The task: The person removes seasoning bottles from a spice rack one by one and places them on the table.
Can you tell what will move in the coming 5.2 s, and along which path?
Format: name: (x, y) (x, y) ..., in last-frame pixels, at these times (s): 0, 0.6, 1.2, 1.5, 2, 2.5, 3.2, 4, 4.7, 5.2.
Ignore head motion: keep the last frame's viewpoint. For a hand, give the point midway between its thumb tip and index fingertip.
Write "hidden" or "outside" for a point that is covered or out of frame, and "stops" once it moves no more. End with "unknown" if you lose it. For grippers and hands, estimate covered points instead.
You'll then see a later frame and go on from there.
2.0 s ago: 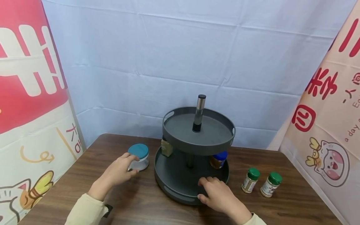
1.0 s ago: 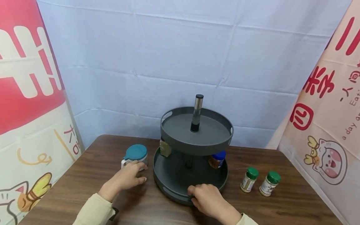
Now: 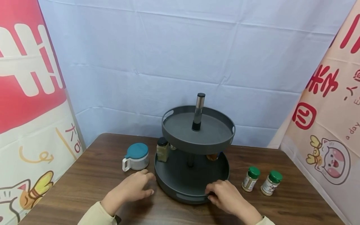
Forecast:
left hand: (159, 185) (171, 203) (176, 207) (173, 203) (163, 192) (153, 184) (153, 186) (172, 206) (183, 217) (172, 207)
right hand: (211, 197) (220, 191) (224, 187) (220, 188) (208, 193) (196, 198) (197, 196) (214, 194) (222, 189) (208, 194)

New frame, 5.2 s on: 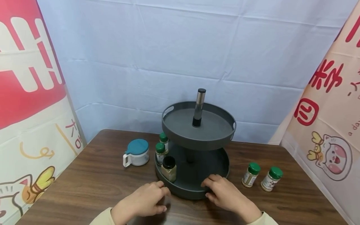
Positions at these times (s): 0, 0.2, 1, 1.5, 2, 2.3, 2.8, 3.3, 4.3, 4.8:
left hand: (172, 203) (165, 196) (154, 188) (159, 192) (167, 198) (172, 203) (181, 205) (188, 213) (190, 211) (183, 205)
right hand: (208, 190) (202, 192) (198, 194) (204, 193) (209, 192) (211, 191) (218, 187) (225, 184) (225, 179) (219, 185)

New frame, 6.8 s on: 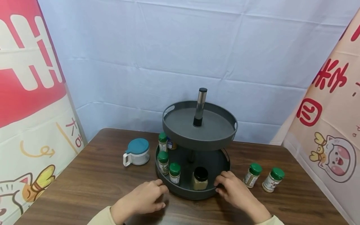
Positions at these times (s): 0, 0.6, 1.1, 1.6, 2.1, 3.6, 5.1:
square spice jar with black lid: (200, 179) (200, 179) (200, 179) (200, 179) (200, 179) (200, 179) (213, 182)
left hand: (171, 200) (182, 208) (190, 210) (189, 210) (183, 207) (162, 180) (162, 162)
right hand: (219, 188) (225, 184) (229, 179) (231, 178) (230, 175) (227, 171) (218, 171)

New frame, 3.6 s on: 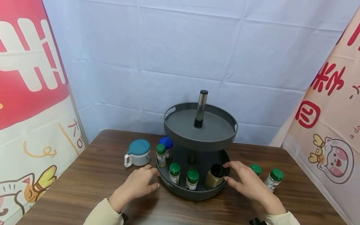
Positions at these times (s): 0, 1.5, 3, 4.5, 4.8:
square spice jar with black lid: (215, 177) (215, 177) (214, 176) (223, 171) (233, 172)
left hand: (164, 180) (163, 163) stops
right hand: (227, 172) (218, 171) (217, 173) (233, 165) (242, 165)

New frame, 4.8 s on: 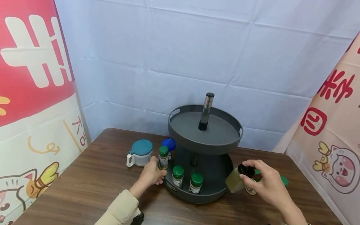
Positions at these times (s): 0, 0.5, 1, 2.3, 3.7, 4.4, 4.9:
square spice jar with black lid: (239, 178) (250, 184) (258, 192) (269, 196) (270, 190) stops
right hand: (246, 170) (256, 178) (259, 183) (273, 190) (253, 185) (226, 184) (211, 182)

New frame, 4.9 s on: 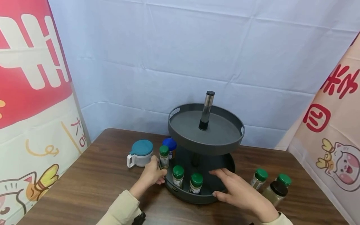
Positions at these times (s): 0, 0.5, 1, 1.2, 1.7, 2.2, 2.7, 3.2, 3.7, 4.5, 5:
green-capped seasoning bottle with white label: (196, 184) (196, 184) (195, 184) (195, 185) (197, 185) (204, 180) (208, 179) (229, 179) (244, 183) (252, 190) (252, 191)
right hand: (213, 182) (201, 181) (195, 183) (195, 184) (197, 184) (207, 175) (212, 174) (234, 173) (248, 176) (254, 183) (255, 185)

